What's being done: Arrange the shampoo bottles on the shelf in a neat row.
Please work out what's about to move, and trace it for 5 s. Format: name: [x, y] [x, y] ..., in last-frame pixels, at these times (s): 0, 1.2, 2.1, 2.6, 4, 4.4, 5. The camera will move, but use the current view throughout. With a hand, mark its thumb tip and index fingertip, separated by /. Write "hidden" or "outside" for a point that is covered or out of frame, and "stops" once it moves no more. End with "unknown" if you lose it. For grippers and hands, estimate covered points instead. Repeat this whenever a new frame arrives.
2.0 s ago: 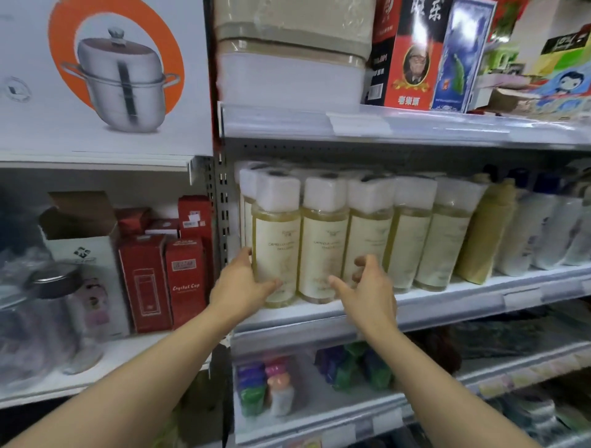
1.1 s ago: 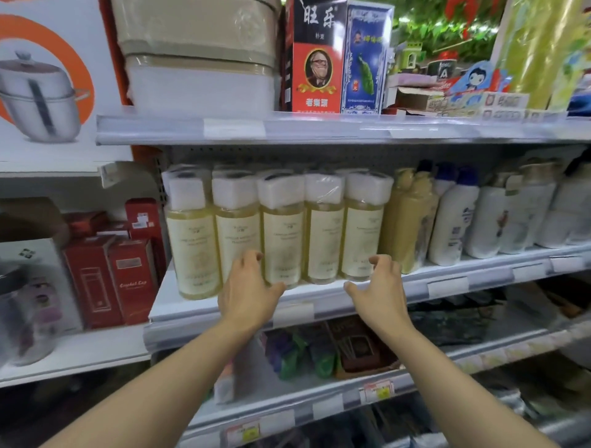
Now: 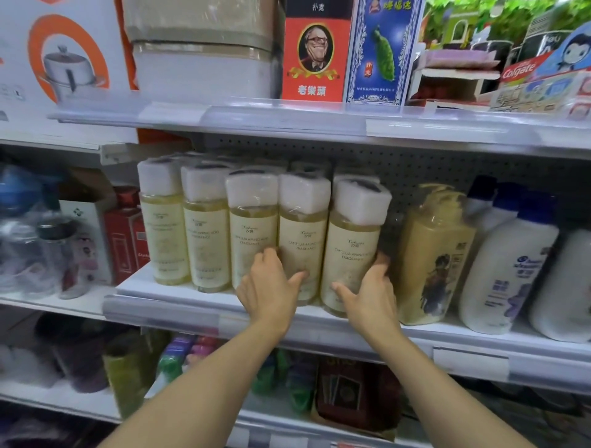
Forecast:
left hand: [306, 266]/[278, 256] [268, 261]/[231, 241] [202, 252]/[150, 222] [203, 240]/[139, 210] [423, 294]/[381, 261] [418, 287]/[397, 264] [414, 282]/[399, 259]
right hand: [333, 281]/[372, 252] [331, 274]/[360, 230] [270, 282]/[317, 238] [242, 252]/[304, 226] [453, 305]/[461, 265] [445, 310]/[455, 264] [438, 305]/[450, 258]

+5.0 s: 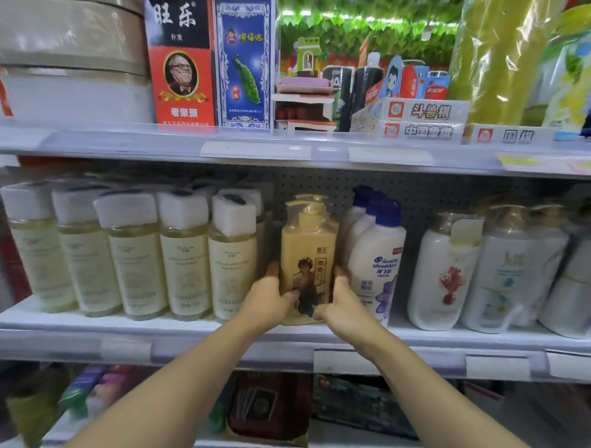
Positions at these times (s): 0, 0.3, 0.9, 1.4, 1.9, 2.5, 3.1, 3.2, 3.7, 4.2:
left hand: [298, 288]/[288, 267] [297, 289]/[289, 270] [296, 276]/[288, 276] [292, 275]/[280, 262] [295, 287]/[280, 282] [294, 286]/[277, 272] [297, 287]/[278, 259] [297, 287]/[278, 257] [250, 280]/[222, 262] [233, 280]/[202, 262]
right hand: [311, 308]/[330, 263] [310, 305]/[329, 258] [308, 253]/[314, 240] [311, 263]/[314, 239] [316, 259]/[318, 220] [311, 259]/[314, 232] [310, 239]/[331, 185] [302, 280]/[310, 222] [297, 266]/[321, 240] [300, 291]/[340, 248]

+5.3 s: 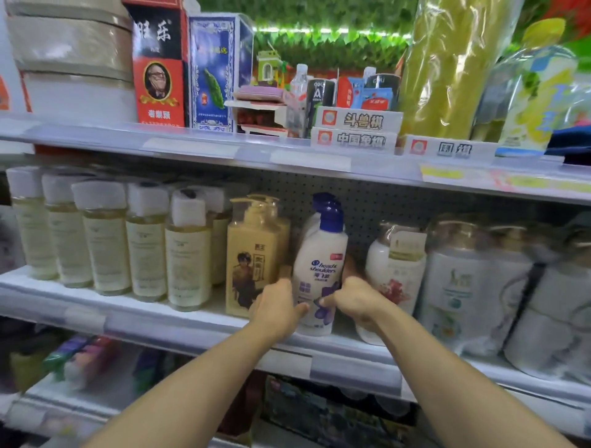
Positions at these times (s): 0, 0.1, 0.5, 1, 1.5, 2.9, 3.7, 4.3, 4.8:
white pump bottle with red flower print: [394, 280] [394, 280] [394, 280] [394, 280] [391, 283] [371, 279] stops
wrapped twin pack of white Silk bottles: [473, 291] [473, 291] [473, 291] [473, 291] [473, 291] [475, 290] [474, 291] [457, 291] [456, 288]
left hand: [310, 303]/[293, 288] [308, 302]/[294, 291] [300, 301]/[283, 289] [295, 301]/[280, 294] [316, 303]/[301, 280] [384, 318]/[346, 297] [475, 320]/[423, 285] [447, 310]/[406, 285] [437, 318]/[405, 291]
right hand: [321, 307]/[322, 293] [319, 309]/[322, 294] [310, 307]/[316, 286] [309, 312]/[320, 273] [363, 305]/[378, 284] [436, 325]/[481, 307] [500, 333]/[519, 312] [492, 340]/[504, 309] [481, 333]/[485, 317]

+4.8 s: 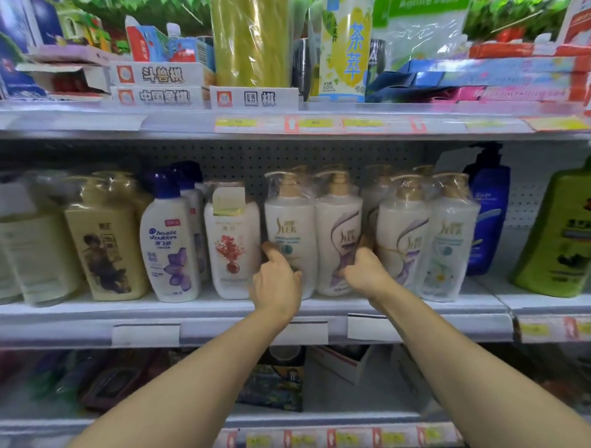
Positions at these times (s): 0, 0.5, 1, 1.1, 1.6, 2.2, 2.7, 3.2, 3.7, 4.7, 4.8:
wrapped twin pack of white Silk bottles: [426, 239] [426, 239] [412, 241] [410, 242] [395, 242] [412, 242] [418, 240] hidden hidden hidden hidden
dark blue pump bottle: [486, 211] [486, 211] [486, 211] [486, 211] [486, 211] [490, 211] [498, 213] [485, 210] [484, 213] [473, 214] [478, 216]
large green shampoo bottle: [560, 231] [560, 231] [560, 231] [560, 231] [560, 231] [560, 231] [560, 231] [581, 225] outside outside outside
left hand: [296, 267]/[268, 248] [320, 266]/[283, 243] [404, 256]/[372, 258] [415, 254]/[379, 261] [404, 253]/[361, 251] [419, 250]/[401, 246] [485, 244]/[462, 237] [508, 254]/[481, 234] [548, 257]/[541, 242] [482, 257]/[457, 228] [486, 258]/[465, 231]
right hand: [338, 274]/[346, 260] [366, 260]/[381, 239] [441, 256]/[453, 237] [440, 257]/[452, 237] [436, 259]/[439, 238] [460, 237]/[459, 224] [497, 252]/[498, 223] [557, 265]/outside [554, 271]/[590, 232] [479, 261]/[481, 228] [484, 265]/[490, 229]

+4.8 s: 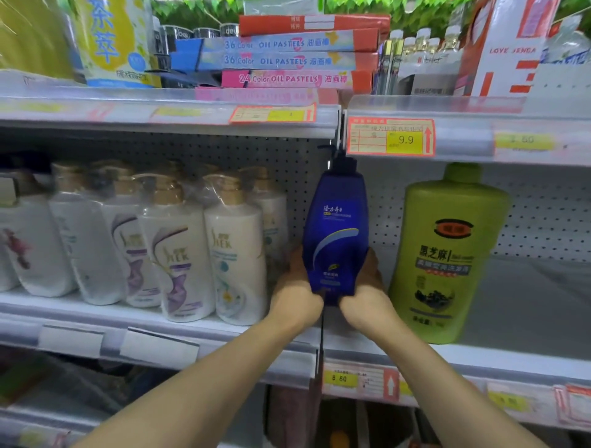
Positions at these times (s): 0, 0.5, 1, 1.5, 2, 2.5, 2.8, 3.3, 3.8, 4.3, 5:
wrapped twin pack of white Silk bottles: hidden hidden [204, 255] [213, 257] [213, 258] [212, 256] [212, 255] [212, 254] [216, 252] stops
dark blue pump bottle: [335, 231] [350, 234] stops
left hand: [324, 282]/[312, 248] [322, 303]/[317, 254] [228, 273]/[196, 241] [206, 267]/[152, 230] [202, 270]/[154, 240] [202, 270]/[151, 239] [201, 271]/[149, 237] [198, 275]/[150, 238] [202, 270]/[156, 240] [201, 270]/[141, 236] [170, 283]/[133, 256]
right hand: [325, 290]/[354, 248] [340, 300]/[361, 273] [275, 259]/[291, 228] [250, 239]/[273, 212] [254, 243]/[265, 225] [257, 240]/[264, 226] [255, 227]/[255, 225] [262, 214]/[263, 213] [225, 281]/[262, 216] [230, 284]/[265, 220] [226, 291]/[262, 242]

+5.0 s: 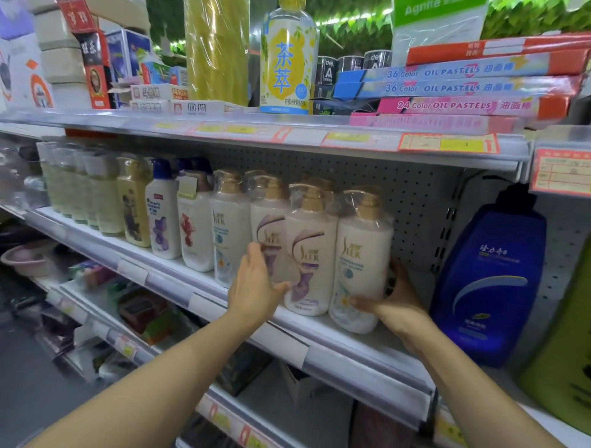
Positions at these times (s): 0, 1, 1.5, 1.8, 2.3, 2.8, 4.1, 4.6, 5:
left hand: [291, 282]/[266, 252] [263, 278]/[221, 239] [309, 282]/[287, 267] [309, 282]/[288, 265] [304, 297]/[287, 275] [318, 319]/[299, 285] [230, 236]/[212, 225] [225, 232]/[210, 220] [224, 232]/[208, 223]
right hand: [340, 301]/[376, 261] [343, 296]/[373, 283] [348, 305]/[376, 289] [347, 304]/[376, 291] [352, 309]/[383, 293] [370, 329]/[415, 306] [257, 223]/[269, 230] [266, 217]/[282, 215] [260, 220]/[269, 226]

